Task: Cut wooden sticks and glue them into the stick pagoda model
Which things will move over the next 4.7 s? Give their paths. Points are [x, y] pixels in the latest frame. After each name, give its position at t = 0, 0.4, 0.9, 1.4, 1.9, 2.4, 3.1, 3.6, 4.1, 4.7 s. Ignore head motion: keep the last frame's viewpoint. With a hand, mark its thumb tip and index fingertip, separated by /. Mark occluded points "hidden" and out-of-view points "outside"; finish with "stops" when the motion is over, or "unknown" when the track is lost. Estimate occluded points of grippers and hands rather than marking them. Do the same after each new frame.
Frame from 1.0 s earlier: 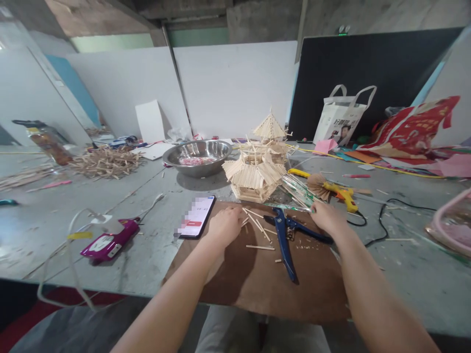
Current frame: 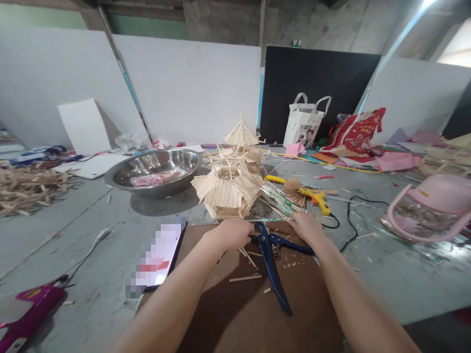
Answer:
long wooden stick: hidden [289, 227] [264, 250] [264, 250] [264, 250] [264, 250] [264, 250] [261, 253] [261, 257] [290, 197]
left hand: [248, 238]/[253, 237] [254, 217]/[256, 216] [220, 169]/[223, 169] [230, 173]/[232, 182] [218, 172]/[219, 172] [211, 173]/[213, 171] [208, 174]/[210, 171] [212, 170]/[209, 161] [233, 180]/[234, 185] [228, 175]/[226, 182]
right hand: [293, 220]/[291, 222] [294, 215]/[294, 218] [258, 171]/[257, 171] [253, 181]/[252, 183] [273, 184]/[274, 189] [257, 183]/[252, 182] [233, 174]/[228, 167] [280, 220]/[280, 226] [279, 233]/[276, 233] [313, 208]/[310, 207]

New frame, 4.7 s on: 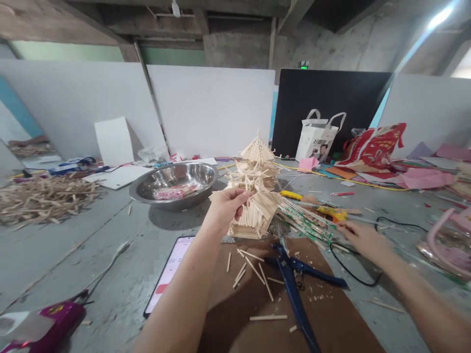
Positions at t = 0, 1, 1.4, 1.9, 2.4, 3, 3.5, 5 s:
left hand: [253, 192]/[250, 199] [239, 189]/[238, 196] [240, 187]/[238, 193] [242, 188]/[240, 194] [245, 191]/[243, 196] [247, 189]/[242, 202] [245, 188]/[242, 201] [243, 188]/[238, 205]
right hand: [339, 228]/[335, 227] [280, 215]/[277, 212] [266, 195]/[264, 189] [263, 195]/[261, 188] [260, 190]/[257, 187] [263, 193]/[259, 192] [263, 195]/[257, 193] [271, 191]/[264, 187]

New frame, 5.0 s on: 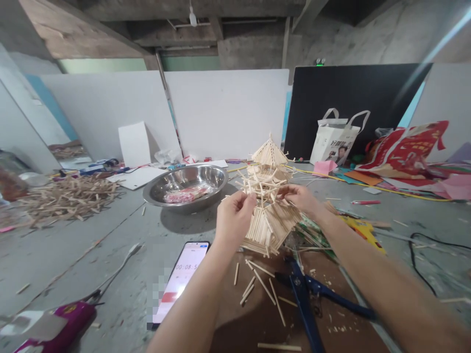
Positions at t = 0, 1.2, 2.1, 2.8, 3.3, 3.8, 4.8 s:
left hand: [254, 195]/[248, 213] [253, 194]/[249, 212] [252, 193]/[248, 211] [254, 193]/[250, 210] [252, 193]/[251, 198] stops
right hand: [284, 197]/[277, 193] [274, 179]/[273, 179] [276, 164]/[274, 166] [268, 171]/[268, 175] [265, 172]/[267, 177] [270, 174]/[268, 177] [261, 176]/[256, 171]

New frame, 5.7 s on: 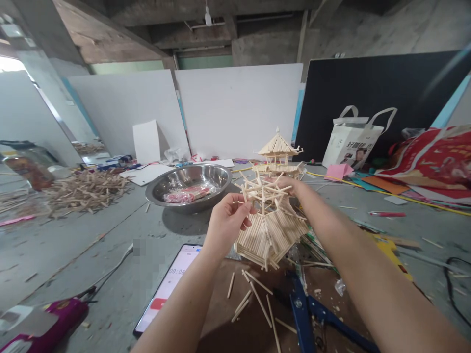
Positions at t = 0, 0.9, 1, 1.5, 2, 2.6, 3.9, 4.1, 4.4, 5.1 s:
left hand: [251, 204]/[248, 204] [255, 212]/[253, 220] [254, 212]/[253, 221] [246, 208]/[246, 212] [264, 176]/[264, 183] [263, 176]/[263, 183] [269, 176]/[268, 182] [268, 176]/[269, 181] [269, 176]/[268, 184] [279, 262]/[275, 269]

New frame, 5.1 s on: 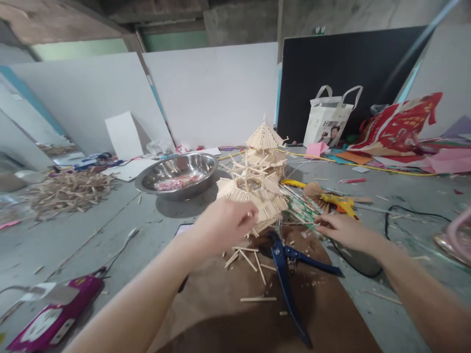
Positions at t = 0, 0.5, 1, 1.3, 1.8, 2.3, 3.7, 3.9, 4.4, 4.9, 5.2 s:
long wooden stick: hidden hidden hidden hidden hidden hidden [325, 205] [326, 206] [334, 200] [288, 128] [257, 119]
medium-length cut wooden stick: [258, 299] [258, 299] [258, 299] [258, 299] [258, 299] [258, 299] [273, 311] [272, 306] [262, 298] [251, 287] [251, 287]
left hand: [253, 218]/[252, 224] [250, 269]/[249, 266] [252, 270]/[251, 270] [251, 269]/[252, 270] [250, 268]/[250, 269] [249, 269]/[252, 267] [265, 312]/[264, 315] [261, 308]/[262, 314] [244, 261]/[246, 262] [243, 234]/[243, 235] [232, 179]/[234, 181]
right hand: [317, 226]/[313, 226] [309, 252]/[304, 251] [314, 243]/[306, 238] [310, 251]/[303, 242] [276, 331]/[274, 321] [277, 313]/[281, 314] [323, 234]/[319, 226] [322, 234]/[320, 234] [328, 214]/[326, 213] [277, 142]/[278, 142] [252, 132]/[253, 132]

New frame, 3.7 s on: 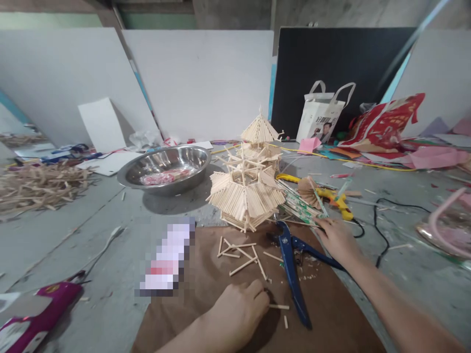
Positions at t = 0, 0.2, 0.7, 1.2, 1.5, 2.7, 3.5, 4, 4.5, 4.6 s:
long wooden stick: [319, 199] [320, 201] [331, 193] [289, 117] [255, 108] [240, 120] [266, 200] [274, 208] [266, 196] [262, 185]
medium-length cut wooden stick: [271, 306] [269, 303] [260, 294] [250, 284] stops
left hand: [262, 308]/[261, 311] [259, 304]/[260, 310] [240, 257]/[242, 259] [240, 230]/[240, 230] [229, 171]/[230, 174] [241, 153]/[241, 161] [272, 205]/[279, 188] [280, 206]/[285, 204] [273, 199]/[276, 206] [267, 193]/[272, 203]
right hand: [318, 228]/[313, 220] [317, 227]/[314, 227] [325, 208]/[322, 207] [278, 132]/[278, 133] [250, 121]/[251, 122] [238, 132]/[240, 131] [274, 227]/[273, 228] [272, 218]/[270, 222] [277, 216]/[270, 219] [289, 220]/[284, 221]

